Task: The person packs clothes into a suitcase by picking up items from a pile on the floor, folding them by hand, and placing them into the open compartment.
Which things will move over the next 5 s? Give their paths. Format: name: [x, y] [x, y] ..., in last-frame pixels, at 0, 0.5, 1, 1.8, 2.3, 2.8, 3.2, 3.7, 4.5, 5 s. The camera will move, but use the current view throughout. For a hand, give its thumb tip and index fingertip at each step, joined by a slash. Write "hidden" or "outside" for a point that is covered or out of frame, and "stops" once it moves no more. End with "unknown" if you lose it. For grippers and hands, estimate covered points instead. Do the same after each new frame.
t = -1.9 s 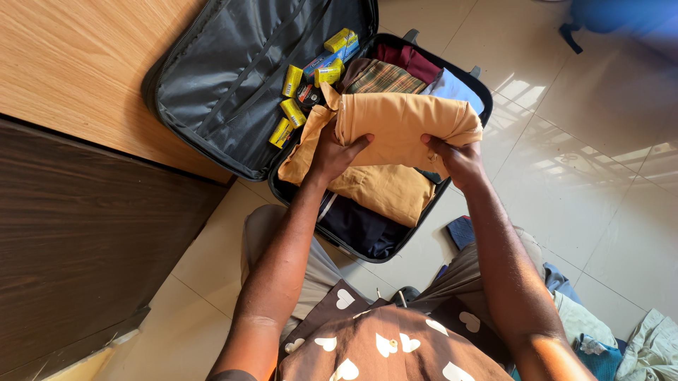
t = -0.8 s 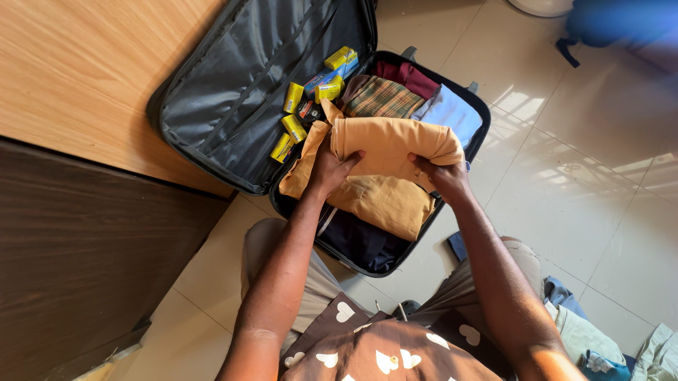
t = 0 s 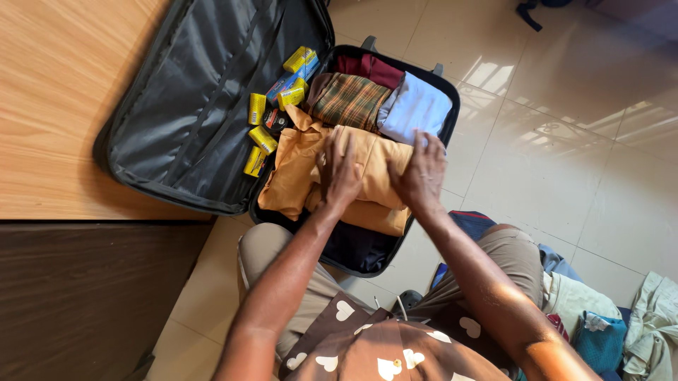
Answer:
left hand: [357, 165]/[348, 130] [368, 164]/[365, 134] [368, 160]/[367, 128] [366, 159]/[366, 130] [367, 158]/[366, 130] [380, 231]/[370, 187] [491, 298]/[481, 221] unknown
right hand: [390, 161]/[419, 130] [376, 168]/[393, 143] [376, 165]/[392, 139] [375, 170]/[390, 142] [374, 168]/[390, 142] [386, 197]/[393, 157] [596, 293]/[645, 168] unknown

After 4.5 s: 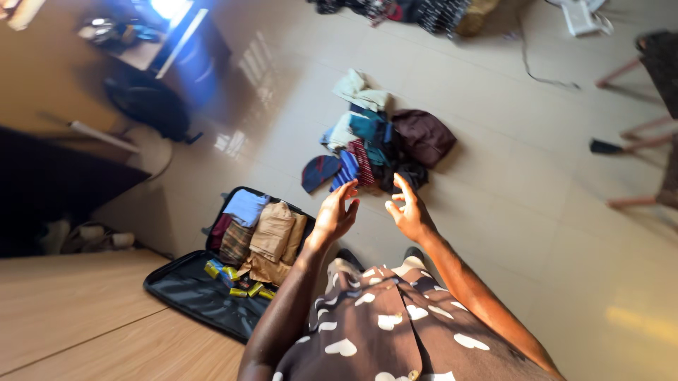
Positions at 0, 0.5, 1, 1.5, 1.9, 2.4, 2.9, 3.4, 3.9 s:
left hand: [357, 202]/[355, 180] [445, 220]/[444, 191] [504, 226]/[507, 194] [466, 170]/[470, 141] [455, 133]/[463, 105] [459, 93]/[461, 63] [458, 80]/[448, 56] [411, 111]/[401, 98] [403, 128]/[397, 118]
right hand: [388, 205]/[396, 174] [466, 221]/[475, 190] [502, 222]/[503, 190] [473, 168]/[476, 141] [455, 138]/[457, 110] [466, 95]/[464, 72] [473, 79]/[461, 62] [432, 109]/[425, 97] [403, 138]/[403, 131]

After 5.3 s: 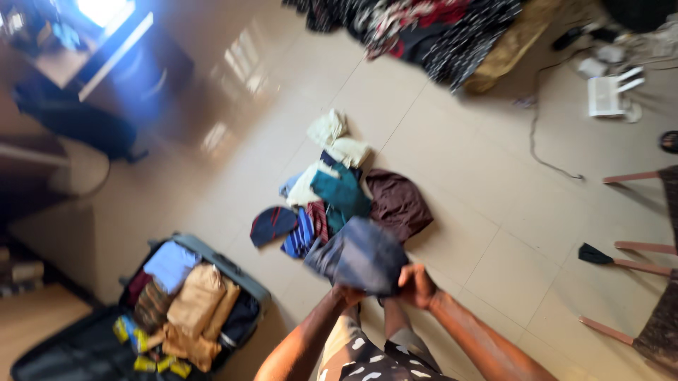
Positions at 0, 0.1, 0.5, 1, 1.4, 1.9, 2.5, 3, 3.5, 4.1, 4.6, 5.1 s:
dark navy-gray shorts: [360, 257] [357, 272] [364, 251] [411, 321] [427, 371] outside outside outside outside outside outside outside
left hand: [350, 254]/[365, 257] [344, 251]/[359, 251] [369, 257]/[377, 259] outside/[396, 365] outside outside outside outside outside outside outside outside
right hand: [404, 278]/[390, 277] [405, 295]/[390, 290] [403, 325]/[404, 294] outside outside outside outside outside outside outside outside outside

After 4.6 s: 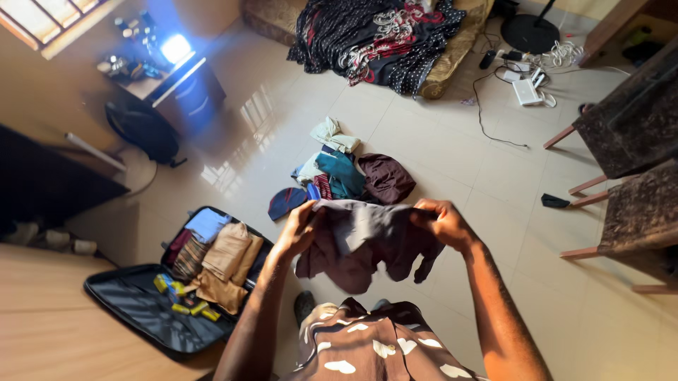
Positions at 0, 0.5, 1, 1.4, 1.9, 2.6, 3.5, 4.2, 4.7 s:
dark navy-gray shorts: [368, 240] [332, 221] [289, 232] [307, 244] [351, 243] [385, 236] [344, 213] [314, 214] [312, 214]
left hand: [322, 208]/[321, 199] [306, 205]/[311, 204] [298, 223]/[303, 232] [283, 228]/[280, 188] [344, 209]/[343, 194] [359, 200]/[361, 193] [326, 224]/[329, 202] [286, 206]/[276, 182] [296, 211]/[309, 211]
right hand: [409, 217]/[413, 222] [361, 205]/[361, 207] [303, 233]/[306, 216] [334, 241]/[327, 216] [377, 248]/[382, 246] [426, 223]/[400, 224] [374, 219]/[378, 171] [345, 199]/[343, 192] [329, 223]/[321, 209]

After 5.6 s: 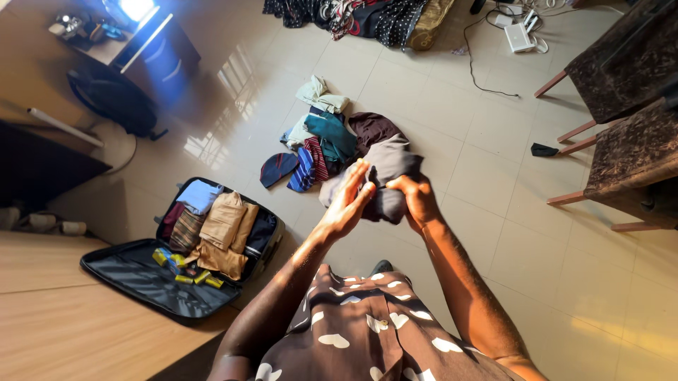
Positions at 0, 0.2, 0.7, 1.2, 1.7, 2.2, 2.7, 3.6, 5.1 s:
dark navy-gray shorts: [385, 181] [403, 171] [407, 188] [402, 196] [379, 202] [335, 168] [281, 178] [265, 172] [236, 142]
left hand: [373, 192]/[369, 169] [377, 184]/[356, 156] [400, 189]/[397, 175] [401, 214]/[394, 195] [380, 215]/[376, 188] [317, 166]/[311, 145] [276, 179]/[265, 161] [258, 188]/[248, 165] [236, 153]/[231, 154]
right hand: [392, 182]/[389, 180] [426, 178]/[424, 178] [436, 191]/[416, 180] [431, 189]/[421, 152] [393, 215]/[384, 194] [344, 177]/[344, 156] [299, 156]/[296, 146] [288, 148]/[279, 150] [232, 125]/[230, 123]

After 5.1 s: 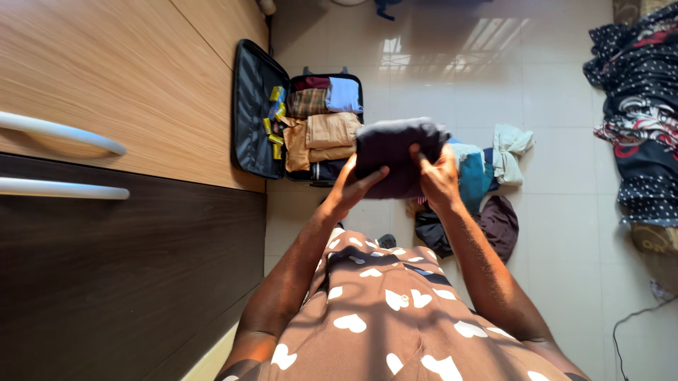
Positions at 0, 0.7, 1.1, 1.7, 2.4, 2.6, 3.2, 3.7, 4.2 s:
dark navy-gray shorts: [397, 158] [333, 99] [328, 86] [332, 25] [317, 74] [314, 89] [300, 87] [305, 84] [310, 94]
left hand: [384, 168]/[383, 156] [309, 113]/[318, 112] [308, 94]/[310, 87] [323, 41]/[297, 29] [314, 98]/[291, 73] [309, 110]/[290, 87] [301, 113]/[302, 88] [304, 112]/[300, 88] [313, 118]/[305, 95]
right hand: [414, 145]/[416, 139] [346, 87]/[356, 83] [343, 73]/[352, 75] [345, 20]/[352, 17] [323, 76]/[332, 67] [321, 92]/[329, 86] [308, 91]/[312, 87] [304, 99]/[302, 80] [307, 108]/[306, 87]

